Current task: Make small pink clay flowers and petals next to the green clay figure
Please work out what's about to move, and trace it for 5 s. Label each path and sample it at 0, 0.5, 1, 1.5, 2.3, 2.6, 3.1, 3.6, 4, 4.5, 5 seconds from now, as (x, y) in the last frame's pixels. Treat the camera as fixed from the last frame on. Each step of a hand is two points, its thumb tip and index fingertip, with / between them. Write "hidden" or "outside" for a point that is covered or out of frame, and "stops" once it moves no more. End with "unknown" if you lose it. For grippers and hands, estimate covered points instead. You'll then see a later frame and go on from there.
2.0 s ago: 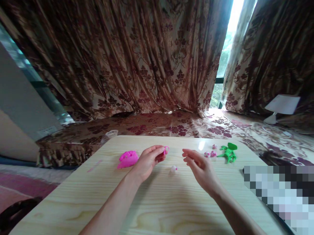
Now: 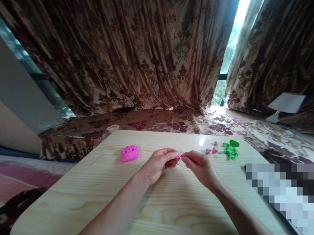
small piece of pink clay: (179, 157) (168, 151) hidden hidden hidden hidden hidden (156, 153) (156, 153) hidden hidden
tiny pink clay petal: hidden (197, 143) (191, 145) (181, 154) stops
left hand: (178, 154)/(179, 155) (169, 148)/(169, 149) (159, 152)/(161, 152) (179, 153)/(184, 154) (180, 156)/(182, 155) (181, 156)/(183, 160) (179, 155)/(180, 156) (180, 156)/(183, 160) (180, 155)/(183, 160) (178, 153)/(182, 162) (181, 156)/(182, 163)
right hand: (183, 158)/(181, 161) (202, 143)/(197, 147) (195, 148)/(191, 147) (186, 157)/(182, 157) (183, 157)/(181, 157) (184, 157)/(182, 157) (183, 160)/(180, 159) (185, 159)/(179, 157) (187, 157)/(180, 154) (185, 158)/(182, 160) (184, 160)/(179, 158)

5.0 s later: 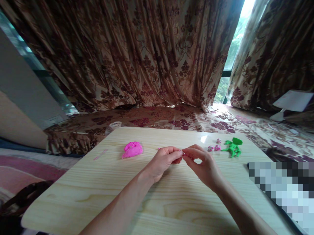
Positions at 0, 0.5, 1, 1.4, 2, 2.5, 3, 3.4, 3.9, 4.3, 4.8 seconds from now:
tiny pink clay petal: (183, 153) (187, 151) (190, 149) hidden hidden hidden hidden hidden hidden hidden hidden
left hand: (184, 152)/(185, 159) (182, 152)/(183, 158) (181, 152)/(184, 150) (179, 149)/(183, 147) (175, 145)/(181, 146) (180, 151)/(180, 149) (178, 148)/(179, 147) (178, 148)/(179, 149) (179, 151)/(181, 149) (183, 152)/(186, 153) (181, 150)/(182, 151)
right hand: (186, 157)/(182, 154) (192, 150)/(191, 152) (191, 149)/(188, 146) (191, 149)/(188, 148) (190, 150)/(189, 148) (191, 149)/(189, 148) (191, 149)/(188, 147) (191, 148)/(188, 149) (191, 149)/(188, 146) (186, 154)/(183, 153) (192, 148)/(184, 147)

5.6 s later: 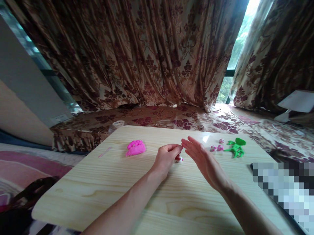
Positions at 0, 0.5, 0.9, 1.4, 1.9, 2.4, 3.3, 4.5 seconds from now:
small white clay ball with pink dots: (180, 159) (180, 159) (180, 159) (180, 159) (180, 159) (180, 159) (184, 147) (184, 149)
left hand: (182, 147)/(184, 150) (182, 148)/(184, 149) (182, 147)/(184, 148) (185, 151)/(188, 152) (175, 148)/(178, 147) (183, 161)/(183, 159) (186, 152)/(185, 146) (186, 155)/(185, 147)
right hand: (200, 146)/(190, 138) (194, 152)/(187, 140) (198, 149)/(189, 138) (189, 154)/(185, 149) (194, 150)/(191, 150) (193, 151)/(190, 149) (195, 148)/(194, 146) (192, 151)/(191, 149)

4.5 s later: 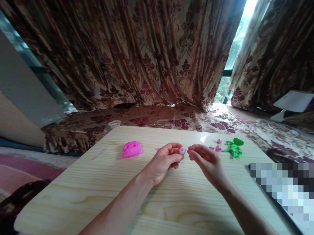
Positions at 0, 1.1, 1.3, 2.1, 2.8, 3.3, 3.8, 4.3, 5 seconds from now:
small white clay ball with pink dots: (182, 151) (181, 149) (181, 149) (182, 147) (185, 151) (184, 151) (183, 152) (177, 159) hidden
small piece of pink clay: (158, 149) (158, 149) (158, 149) (158, 149) (158, 149) (158, 149) (158, 149) (161, 146) (187, 150)
left hand: (184, 157)/(183, 148) (183, 154)/(184, 148) (181, 153)/(183, 147) (182, 151)/(184, 147) (184, 156)/(187, 149) (183, 154)/(187, 149) (183, 153)/(182, 148) (166, 147)/(168, 144) (187, 148)/(188, 153)
right hand: (190, 153)/(189, 151) (192, 154)/(185, 149) (193, 154)/(186, 149) (191, 152)/(188, 151) (193, 150)/(190, 150) (193, 154)/(186, 146) (195, 152)/(191, 141) (196, 151)/(191, 145) (192, 152)/(188, 146)

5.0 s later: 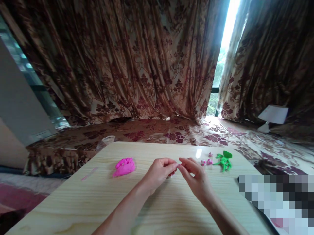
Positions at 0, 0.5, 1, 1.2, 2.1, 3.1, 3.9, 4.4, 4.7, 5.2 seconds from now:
small piece of pink clay: (177, 166) (184, 160) hidden hidden hidden (191, 169) (182, 166) (181, 167) (184, 163) (190, 158)
left hand: (177, 163)/(179, 169) (184, 159)/(185, 163) (182, 161)/(185, 165) (182, 162)/(184, 163) (170, 154)/(191, 156) (182, 163)/(188, 165) (182, 166)/(184, 166) (181, 166)/(183, 170) (180, 165)/(180, 168) (163, 156)/(163, 155)
right hand: (182, 167)/(179, 161) (189, 161)/(185, 160) (186, 165)/(182, 164) (186, 166)/(180, 163) (175, 173)/(174, 154) (202, 153)/(189, 148) (186, 167)/(182, 167) (186, 168)/(182, 170) (191, 162)/(189, 163) (194, 157)/(192, 155)

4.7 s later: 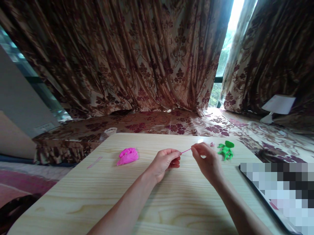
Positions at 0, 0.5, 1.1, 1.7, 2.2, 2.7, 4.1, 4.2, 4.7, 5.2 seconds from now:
small white clay ball with pink dots: hidden (172, 162) (172, 162) hidden hidden (173, 162) (179, 152) stops
small piece of pink clay: (185, 151) (191, 146) (186, 151) (181, 154) (180, 156) hidden hidden hidden hidden hidden
left hand: (182, 153)/(182, 157) (164, 145)/(164, 144) (173, 157)/(176, 152) (181, 155)/(183, 158) (180, 155)/(182, 160) (174, 155)/(178, 155) (181, 155)/(180, 146) (182, 156)/(180, 146) (180, 153)/(178, 145) (180, 153)/(178, 146)
right hand: (193, 150)/(190, 152) (195, 146)/(194, 144) (189, 151)/(188, 149) (185, 155)/(182, 153) (183, 157)/(181, 158) (187, 152)/(186, 152) (184, 154)/(183, 155) (184, 154)/(183, 155) (187, 154)/(183, 150) (187, 156)/(180, 150)

